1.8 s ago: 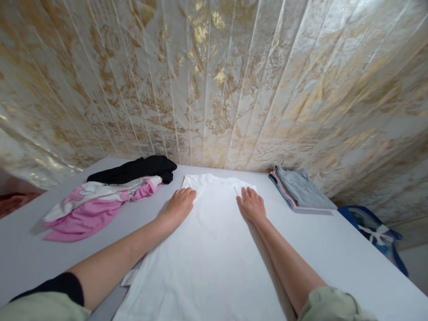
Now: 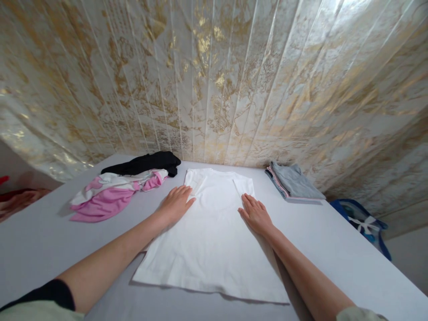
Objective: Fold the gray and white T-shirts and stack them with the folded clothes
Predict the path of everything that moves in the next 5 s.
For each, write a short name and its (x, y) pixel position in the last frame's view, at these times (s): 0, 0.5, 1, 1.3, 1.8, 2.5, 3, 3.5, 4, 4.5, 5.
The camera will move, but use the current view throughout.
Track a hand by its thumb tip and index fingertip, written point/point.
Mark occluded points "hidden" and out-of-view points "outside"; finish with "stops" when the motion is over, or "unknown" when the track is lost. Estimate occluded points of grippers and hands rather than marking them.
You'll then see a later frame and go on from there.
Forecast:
white T-shirt with pink print: (215, 228) (216, 228) (212, 225) (214, 221) (216, 226) (217, 226) (216, 227) (213, 225) (210, 223) (211, 223) (204, 222)
left hand: (193, 197)/(194, 191) (197, 185)/(202, 178) (194, 194)/(193, 187) (184, 216)/(186, 202) (162, 243)/(168, 226) (170, 260)/(174, 236) (158, 245)/(162, 230) outside/(275, 297) (275, 291)/(273, 282) (263, 280)/(266, 272) (240, 294)/(244, 277)

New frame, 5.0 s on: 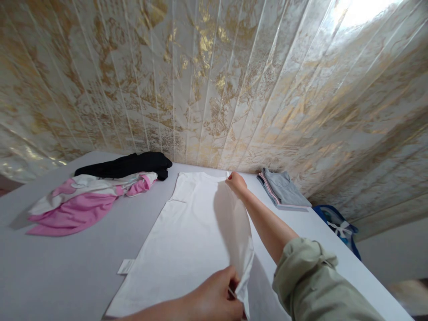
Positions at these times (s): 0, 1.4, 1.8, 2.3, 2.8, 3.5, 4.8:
white T-shirt with pink print: (197, 234) (195, 239) (194, 236) (194, 241) (181, 241) (207, 240) (211, 238)
left hand: (236, 317)/(241, 296) (226, 296)/outside (217, 312)/outside (145, 245)/(137, 251) (138, 250)/(138, 254) (188, 251)/(190, 250) (205, 288)/(213, 263)
right hand: (228, 182)/(228, 181) (219, 195)/(219, 195) (220, 198)/(220, 192) (201, 199)/(199, 194) (177, 187)/(179, 184) (207, 189)/(205, 190) (214, 191)/(213, 189)

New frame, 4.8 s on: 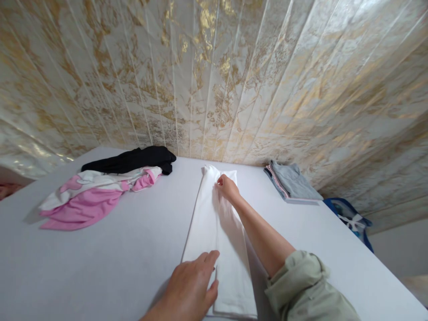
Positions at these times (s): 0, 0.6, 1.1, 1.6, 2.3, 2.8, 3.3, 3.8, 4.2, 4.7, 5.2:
white T-shirt with pink print: (217, 232) (217, 234) (216, 233) (213, 226) (213, 221) (212, 221) (213, 221) (212, 226) stops
left hand: (213, 283)/(220, 258) (206, 244)/(206, 223) (207, 199)/(208, 192) (207, 168)/(203, 165) (210, 167)/(212, 166) (215, 170)/(218, 172) (218, 168)/(220, 170) (215, 171)/(220, 173) (214, 173)/(220, 173) (216, 172)/(218, 172) (214, 171)/(217, 169)
right hand: (219, 184)/(219, 183) (221, 208)/(222, 195) (222, 208)/(222, 195) (221, 207)/(221, 195) (221, 207)/(220, 194) (220, 207)/(219, 194) (220, 207)/(219, 194) (225, 207)/(222, 207) (218, 203)/(222, 201) (223, 202)/(221, 201) (223, 196)/(219, 192)

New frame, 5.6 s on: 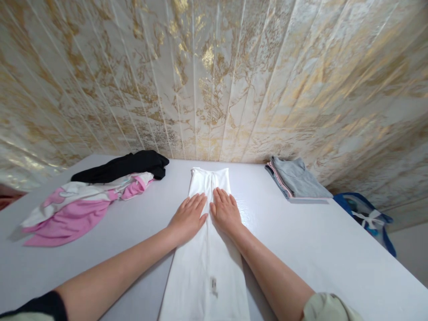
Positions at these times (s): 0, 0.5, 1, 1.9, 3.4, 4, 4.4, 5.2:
white T-shirt with pink print: (207, 236) (203, 250) (200, 255) (203, 263) (208, 257) (206, 260) (205, 262) (198, 259)
left hand: (204, 213)/(207, 199) (200, 238)/(204, 216) (192, 255)/(198, 228) (192, 273)/(198, 241) outside/(215, 301) outside/(204, 272) (210, 249)/(216, 227) (196, 227)/(195, 208)
right hand: (212, 204)/(214, 191) (213, 208)/(216, 193) (209, 245)/(211, 220) (223, 265)/(221, 237) outside outside (216, 257)/(215, 232) (206, 219)/(205, 202)

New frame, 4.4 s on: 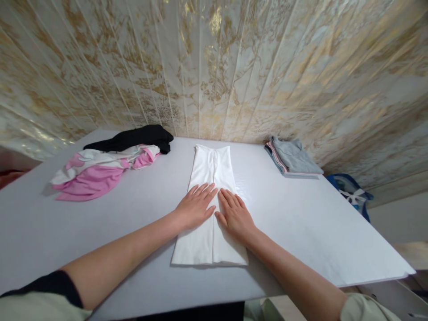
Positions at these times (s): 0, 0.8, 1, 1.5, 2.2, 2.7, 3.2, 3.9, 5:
white T-shirt with pink print: (213, 203) (207, 201) (207, 200) (208, 202) (208, 202) (212, 205) (211, 202) (208, 222) (208, 205)
left hand: (213, 207)/(218, 191) (201, 191)/(200, 177) (200, 184)/(200, 171) (187, 171)/(193, 163) (186, 252)/(198, 235) (197, 265)/(201, 258) (203, 252)/(206, 252) (190, 297)/(210, 299) (196, 175)/(199, 174)
right hand: (218, 212)/(217, 195) (210, 185)/(208, 172) (206, 184)/(207, 170) (208, 186)/(209, 171) (227, 276)/(210, 253) (234, 260)/(226, 259) (229, 252)/(224, 250) (223, 291)/(206, 300) (228, 180)/(229, 179)

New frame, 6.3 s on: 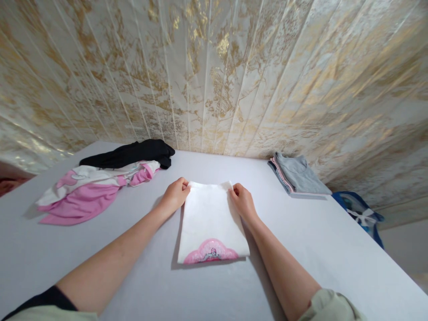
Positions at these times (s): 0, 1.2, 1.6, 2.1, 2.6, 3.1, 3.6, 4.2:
left hand: (189, 187)/(189, 189) (187, 192)/(189, 193) (190, 190)/(188, 194) (200, 192)/(202, 185) (208, 208)/(201, 191) (197, 257)/(206, 234) (200, 296)/(212, 253) (211, 253)/(222, 237)
right hand: (231, 190)/(232, 194) (233, 190)/(229, 189) (232, 191)/(229, 189) (229, 196)/(222, 188) (219, 201)/(223, 187) (237, 234)/(228, 219) (243, 279)/(229, 251) (244, 261)/(233, 253)

